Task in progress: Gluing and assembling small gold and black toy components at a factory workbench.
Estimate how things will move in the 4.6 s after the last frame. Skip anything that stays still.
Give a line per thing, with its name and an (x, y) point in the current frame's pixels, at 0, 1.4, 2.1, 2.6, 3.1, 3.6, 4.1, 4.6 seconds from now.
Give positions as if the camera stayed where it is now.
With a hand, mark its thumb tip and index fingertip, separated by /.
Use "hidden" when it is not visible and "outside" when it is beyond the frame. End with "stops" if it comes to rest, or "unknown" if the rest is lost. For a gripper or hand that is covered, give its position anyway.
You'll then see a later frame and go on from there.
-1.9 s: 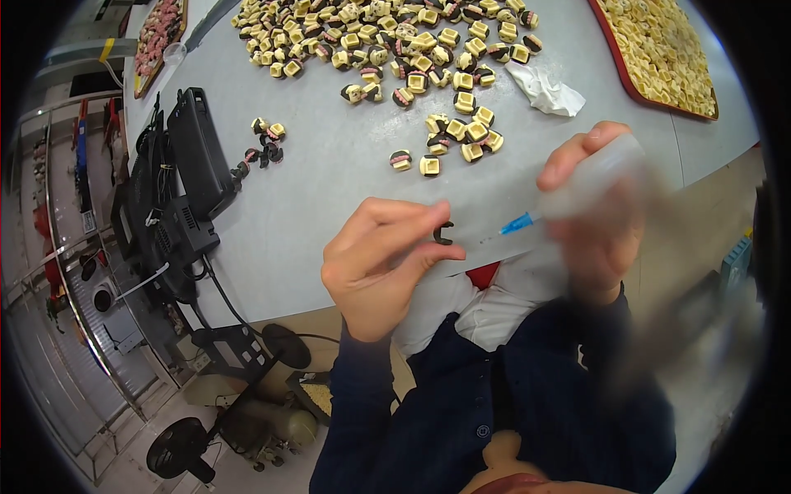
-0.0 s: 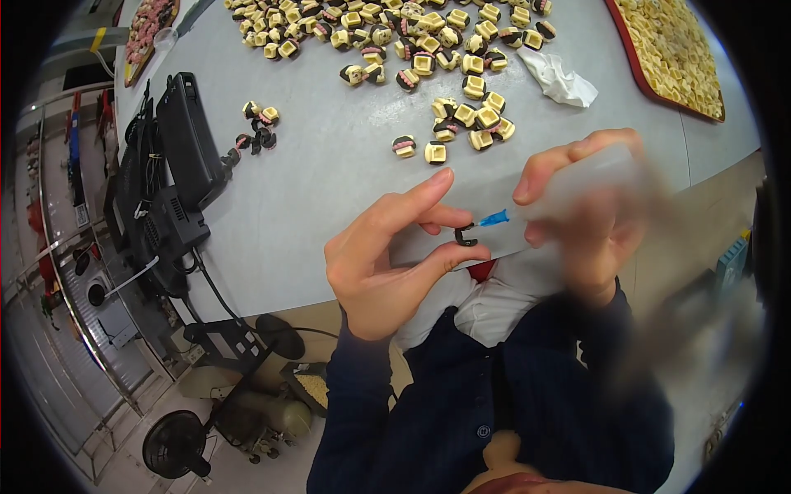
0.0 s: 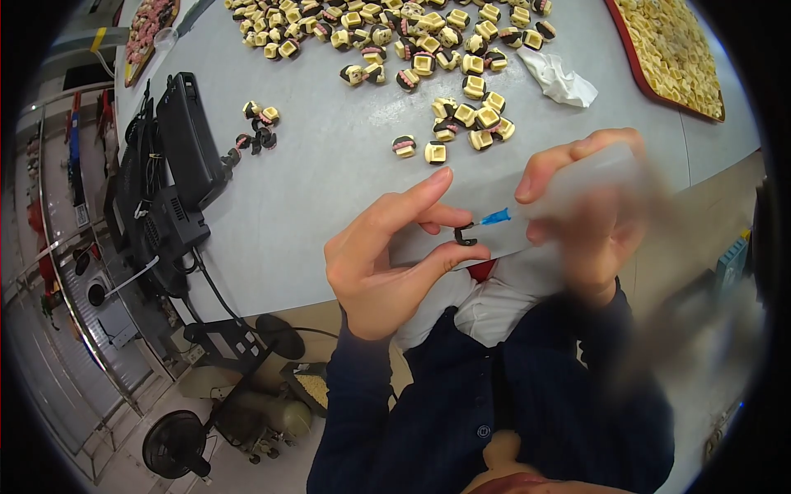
glue bottle with blue nozzle: (578, 186) (624, 124) (624, 124) (624, 124) (624, 124) hidden hidden hidden
black curved toy piece: (463, 236) (449, 220) (434, 203) (436, 204) (435, 242) (435, 245) (481, 129) hidden
gold toy head piece: hidden hidden (715, 93) (620, 244) (459, 236) (442, 245) (489, 124) (507, 127)
left hand: (469, 250)/(429, 167) (458, 229)/(431, 168) (448, 212)/(419, 161) (449, 214)/(424, 166) (445, 249)/(421, 207) (448, 249)/(417, 217) (234, 185)/(216, 170) (239, 180)/(231, 172)
right hand: (623, 191)/(579, 142) (681, 57)/(690, 57) (718, 103)/(718, 87) (607, 241)/(615, 215) (472, 238)/(463, 211) (456, 242)/(447, 221) (501, 138)/(475, 105) (542, 127)/(531, 90)

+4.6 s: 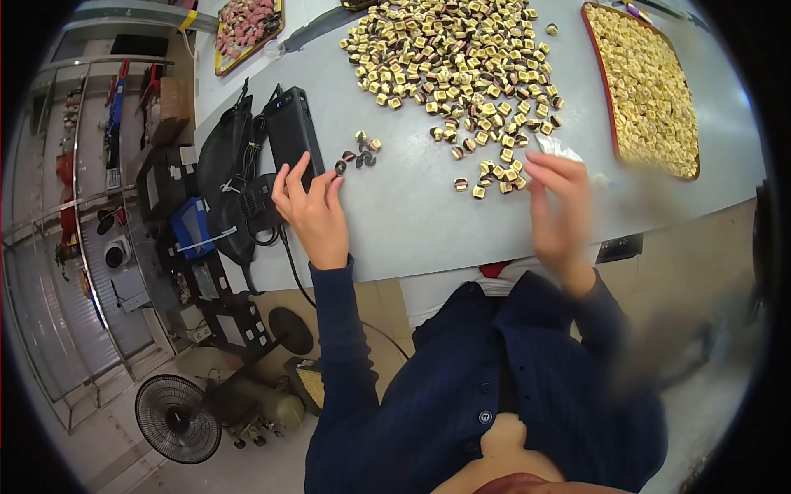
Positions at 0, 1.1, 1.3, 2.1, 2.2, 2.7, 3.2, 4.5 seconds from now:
glue bottle with blue nozzle: hidden (590, 197) (598, 195) (555, 198) (556, 198) (554, 195) (555, 194) (577, 172)
black curved toy piece: (340, 168) (461, 229) (461, 229) (482, 240) (482, 241) (484, 242) (485, 244) (468, 237)
left hand: (335, 181)/(331, 175) (457, 231)/(455, 216) (458, 230)/(453, 217) (482, 245)/(484, 226) (482, 246)/(484, 227) (486, 250)/(486, 229) (491, 255)/(485, 229) (478, 246)/(467, 227)
right hand: (539, 184)/(533, 167) (588, 197)/(593, 175) (603, 196)/(600, 169) (580, 200)/(550, 183) (574, 200)/(547, 185) (571, 198)/(545, 186) (575, 196)/(550, 184) (572, 184)/(593, 162)

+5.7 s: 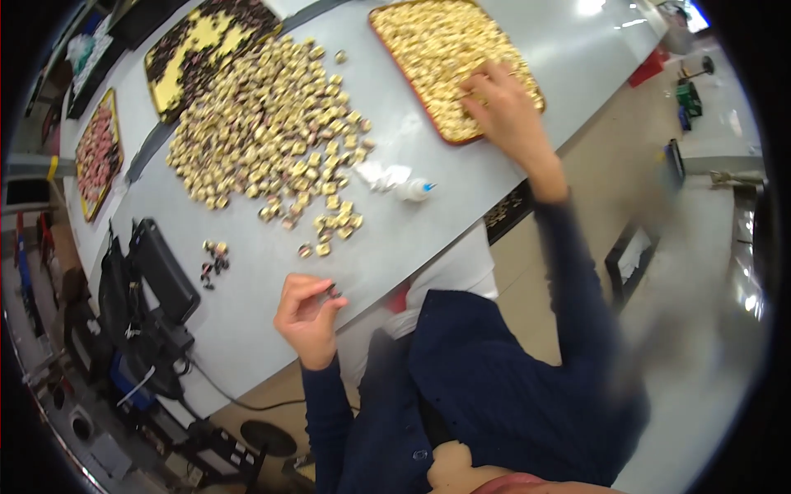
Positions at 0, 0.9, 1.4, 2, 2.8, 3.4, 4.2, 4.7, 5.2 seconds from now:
black curved toy piece: (332, 293) (344, 289) (354, 292) (347, 293) (358, 252) hidden hidden hidden hidden
gold toy head piece: hidden (498, 114) (368, 283) (354, 292) (363, 251) hidden hidden hidden hidden
bunch of assembled gold and black toy pieces: (334, 226) (334, 226) (334, 226) (334, 226) (334, 226) (334, 226) (310, 154) (302, 143) (309, 140)
left hand: (350, 293)/(331, 282) (352, 291)/(338, 280) (367, 299)/(349, 282) (355, 298)/(345, 288) (339, 290)/(337, 283) (331, 286)/(325, 273) (344, 178)/(295, 139) (329, 163)/(286, 125) (336, 166)/(294, 124)
right hand: (480, 98)/(480, 86) (504, 124)/(500, 100) (377, 284)/(368, 267) (358, 295)/(340, 280) (359, 266)/(354, 252) (375, 219)/(362, 204) (403, 249)/(403, 249) stops

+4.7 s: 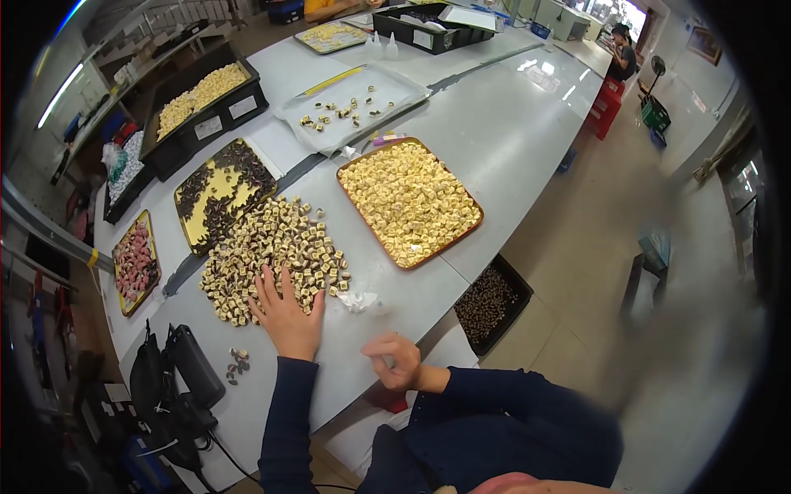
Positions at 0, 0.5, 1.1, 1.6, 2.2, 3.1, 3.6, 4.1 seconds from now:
bunch of assembled gold and black toy pieces: (297, 282) (301, 279) (313, 283) (320, 271) (319, 256) (313, 254) hidden hidden
crumpled white tissue: (357, 301) (357, 301) (357, 301) (367, 295) (376, 282) stops
left hand: (319, 296)/(285, 269) (323, 297)/(290, 269) (349, 317)/(350, 306) (358, 303)/(355, 298) (355, 289)/(354, 267) (343, 280)/(342, 256) (220, 381)/(202, 364) (238, 400)/(226, 393)

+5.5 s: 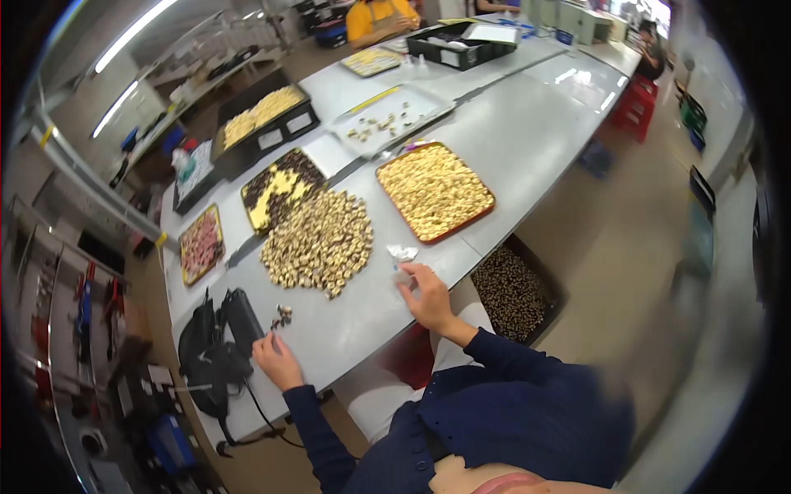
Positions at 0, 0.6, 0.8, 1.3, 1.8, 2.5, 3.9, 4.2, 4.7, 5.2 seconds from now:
glue bottle with blue nozzle: (403, 277) (405, 280) (406, 281) (419, 270) (331, 218) (351, 228) (343, 247) stops
black curved toy piece: hidden hidden (279, 342) (287, 345) (313, 326) (356, 292) (367, 299) stops
left hand: (280, 336)/(274, 332) (282, 339)/(280, 338) (283, 340)/(280, 339) (293, 343)/(287, 336) (338, 297)/(334, 278) (358, 298)/(355, 284) (365, 306)/(366, 291) stops
right hand: (405, 283)/(408, 266) (401, 287)/(405, 269) (403, 289)/(408, 270) (418, 280)/(420, 264) (337, 223)/(334, 211) (356, 213)/(351, 220) (344, 240)/(352, 244) (345, 239)/(353, 244) (344, 240)/(354, 244) (337, 238)/(353, 239)

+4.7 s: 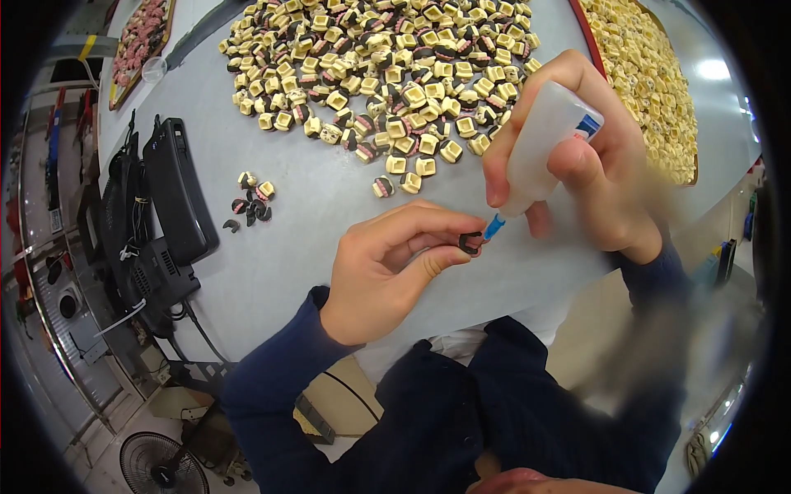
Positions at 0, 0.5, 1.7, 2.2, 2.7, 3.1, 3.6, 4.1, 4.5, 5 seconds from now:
glue bottle with blue nozzle: (546, 143) (555, 138) (583, 222) (539, 228) stops
black curved toy piece: (470, 243) (471, 237) (453, 213) (423, 216) (438, 208) (439, 221) (485, 255) (484, 271) (493, 290) (485, 305)
gold toy head piece: hidden hidden hidden hidden hidden (698, 118) (512, 277) (500, 269) (505, 290) (492, 309)
left hand: (457, 256)/(471, 224) (461, 256)/(475, 214) (451, 234)/(452, 192) (424, 234)/(427, 198) (436, 226)/(441, 193) (440, 239)/(445, 201) (474, 267)/(492, 241) (477, 281)/(497, 256) (474, 282)/(506, 276) (462, 299)/(477, 276)
right hand: (596, 154)/(528, 113) (583, 133)/(534, 96) (567, 233)/(603, 201) (649, 163)/(673, 141) (676, 106)/(685, 98) (697, 125)/(707, 122) (498, 287)/(519, 278) (491, 278)/(508, 264) (516, 293)/(510, 274) (490, 322)/(486, 290)

